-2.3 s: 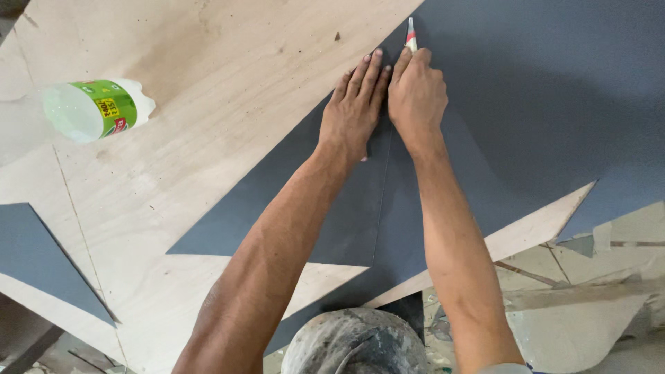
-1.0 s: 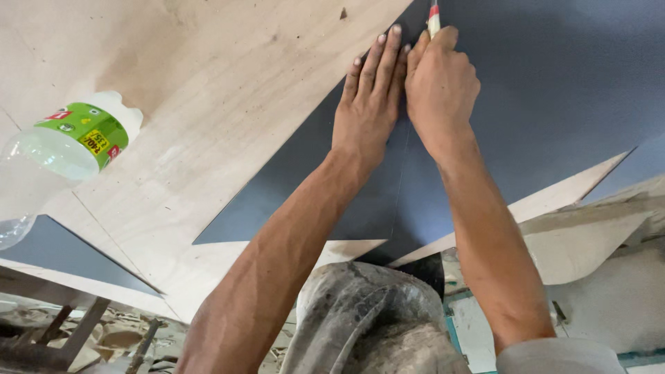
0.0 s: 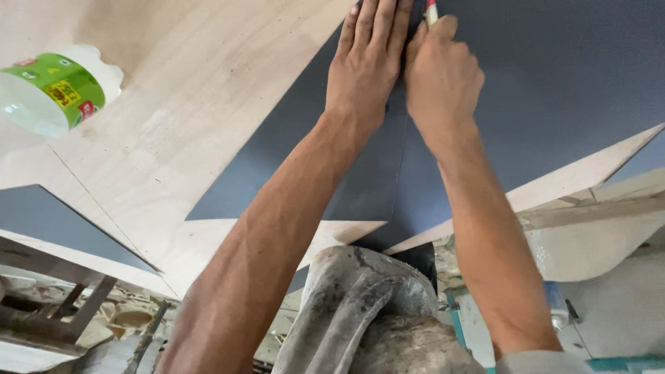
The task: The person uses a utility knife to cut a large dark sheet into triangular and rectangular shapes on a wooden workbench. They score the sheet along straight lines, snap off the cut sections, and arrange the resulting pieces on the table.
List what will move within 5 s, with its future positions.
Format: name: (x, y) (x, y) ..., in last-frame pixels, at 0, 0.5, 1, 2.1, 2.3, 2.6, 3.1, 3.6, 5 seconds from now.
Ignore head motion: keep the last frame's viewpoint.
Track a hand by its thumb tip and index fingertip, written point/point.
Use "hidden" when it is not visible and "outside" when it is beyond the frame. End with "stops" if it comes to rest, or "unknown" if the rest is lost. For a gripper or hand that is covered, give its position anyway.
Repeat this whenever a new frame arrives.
red and white utility knife: (431, 12) (411, 137) (404, 117) (411, 182) (402, 215) (414, 178) (408, 141) (402, 122) (395, 213)
left hand: (368, 85)/outside (364, 85)/(395, 10) (367, 136)/(377, 91) (360, 170)/(388, 125) (357, 169)/(390, 119) (361, 175)/(388, 116) (365, 181)/(382, 116) (358, 180)/(368, 126) (357, 177)/(390, 136)
right hand: (419, 32)/(434, 49) (400, 149)/(415, 159) (388, 126)/(408, 134) (401, 187)/(413, 193) (397, 223)/(408, 231) (407, 188)/(410, 199) (395, 151)/(403, 157) (386, 136)/(395, 140) (390, 219)/(399, 228)

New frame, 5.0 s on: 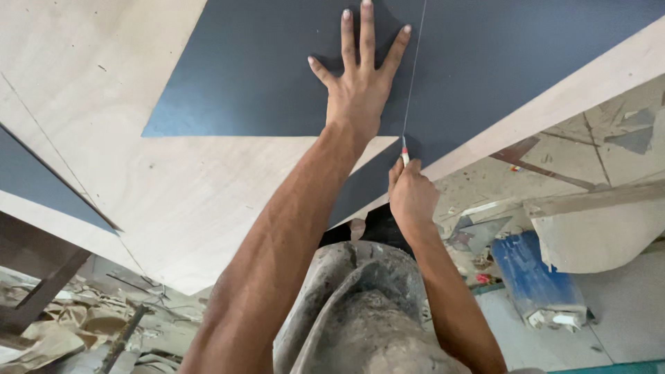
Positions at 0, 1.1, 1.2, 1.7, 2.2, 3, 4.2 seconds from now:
red and white utility knife: (405, 155) (405, 150) (405, 144) (422, 56) (405, 162) (413, 99) (493, 94)
left hand: (363, 101)/(406, 31) (360, 100)/(401, 28) (360, 102)/(407, 25) (366, 107)/(403, 30) (359, 98)/(405, 26) (365, 115)/(356, 28) (232, 128)/(235, 121)
right hand: (399, 161)/(409, 174) (399, 158)/(409, 172) (398, 155)/(408, 168) (416, 69)/(421, 88) (397, 169)/(409, 181) (395, 105)/(402, 94) (476, 93)/(479, 85)

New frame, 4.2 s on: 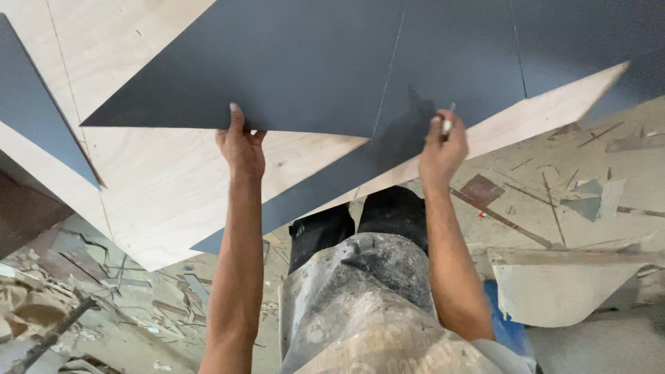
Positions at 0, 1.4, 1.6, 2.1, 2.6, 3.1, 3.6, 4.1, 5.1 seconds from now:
red and white utility knife: (448, 124) (416, 36) (411, 32) (409, 14) outside outside outside outside outside
dark gray triangular sheet piece: (281, 62) (339, 36) (330, 34) (340, 28) (355, 37) (394, 0) (377, 10) outside (235, 70)
left hand: (233, 108)/(237, 105) (295, 146)/(290, 139) (291, 152)/(289, 146) (296, 157)/(294, 151) (307, 160)/(306, 155) (320, 169)/(316, 156) (322, 172)/(319, 165) (330, 173)/(322, 158) (214, 160)/(208, 150)
right hand: (434, 121)/(438, 115) (391, 49)/(415, 44) (388, 46)/(410, 43) (389, 21)/(407, 21) outside outside outside outside outside

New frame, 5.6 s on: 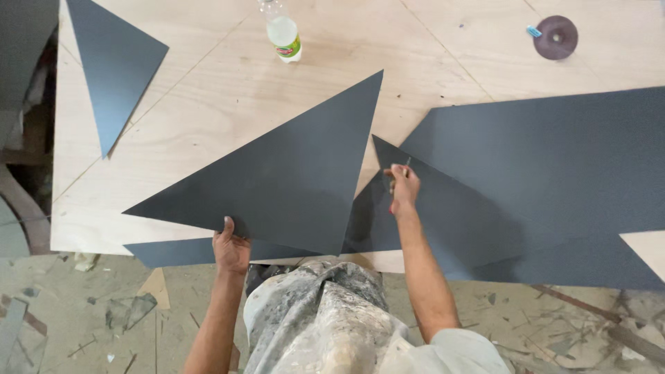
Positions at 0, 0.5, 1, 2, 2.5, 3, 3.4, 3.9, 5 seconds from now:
red and white utility knife: (398, 177) (415, 120) (441, 122) (389, 139) (320, 161) (421, 233) (427, 255) (380, 312) hidden
dark gray triangular sheet piece: (283, 179) (295, 187) (307, 189) (423, 165) (381, 162) (208, 114) (144, 135) (260, 145) (238, 143)
dark gray triangular sheet piece: (566, 266) (566, 266) (566, 266) (566, 266) (566, 266) (566, 266) (566, 266) (566, 266) outside
left hand: (225, 219)/(226, 211) (224, 226)/(226, 216) (234, 220)/(240, 216) (323, 193)/(297, 189) (327, 189)/(331, 157) (141, 165)/(153, 156) (58, 158)/(68, 152) (193, 171)/(208, 165) (343, 223)/(335, 212)
right hand: (396, 163)/(394, 165) (421, 91)/(423, 86) (441, 93)/(446, 89) (453, 139)/(469, 130) (280, 126)/(296, 121) (419, 204)/(418, 206) (440, 227)/(440, 233) (398, 288)/(395, 290) (528, 274)/(517, 283)

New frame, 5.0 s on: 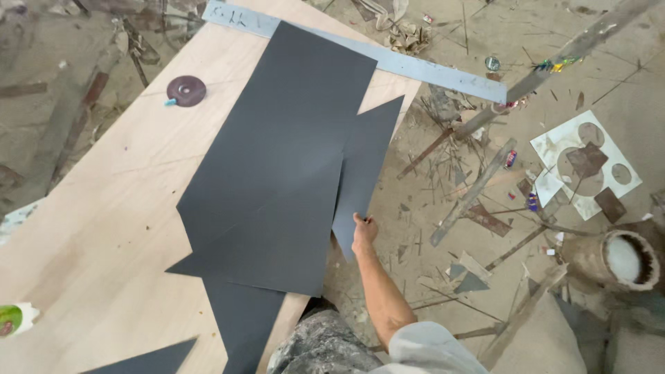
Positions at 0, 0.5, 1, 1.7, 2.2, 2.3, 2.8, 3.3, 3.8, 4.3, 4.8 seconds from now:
red and white utility knife: hidden hidden hidden outside outside outside (323, 325) (323, 315) (328, 322) (327, 327) (319, 324)
dark gray triangular sheet piece: (366, 166) (385, 139) (397, 157) (105, 359) outside outside outside outside outside outside outside
left hand: (235, 344)/(223, 344) (229, 359)/(223, 355) (248, 373)/(242, 369) outside outside outside outside outside outside outside outside
right hand: (352, 202)/(358, 211) (398, 166)/(406, 172) (425, 173)/(423, 172) outside outside (215, 360)/(215, 361) (310, 290)/(309, 297) (313, 313)/(316, 316) (318, 318)/(323, 321) (317, 322)/(325, 325) (309, 322)/(315, 321)

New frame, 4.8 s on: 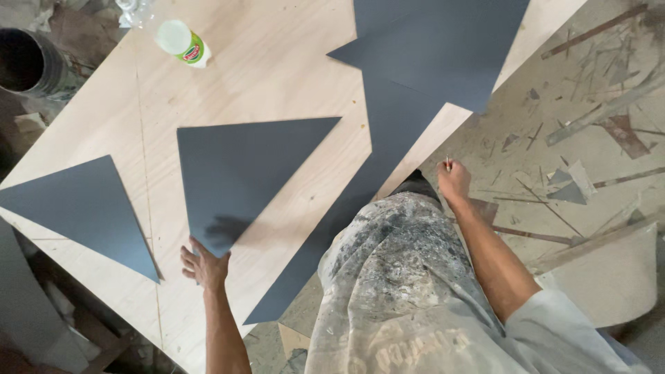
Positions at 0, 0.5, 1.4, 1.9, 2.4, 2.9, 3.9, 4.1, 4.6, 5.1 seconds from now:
red and white utility knife: (448, 165) (477, 147) hidden hidden outside (509, 87) (484, 57) (489, 69) (490, 77) (485, 80)
dark gray triangular sheet piece: (447, 52) (447, 52) (476, 17) outside (410, 80) (402, 90) (399, 87) (397, 99) (397, 115) (390, 118)
left hand: (233, 251)/(192, 235) (380, 190)/(354, 161) (352, 178)/(332, 172) (362, 186)/(329, 197) (374, 191)/(350, 182) (348, 198)/(345, 214) (346, 199)/(348, 206) (352, 210)/(354, 217) (357, 219)/(356, 220) (353, 225)/(353, 230)
right hand: (439, 160)/(442, 163) (473, 100)/(476, 109) unknown

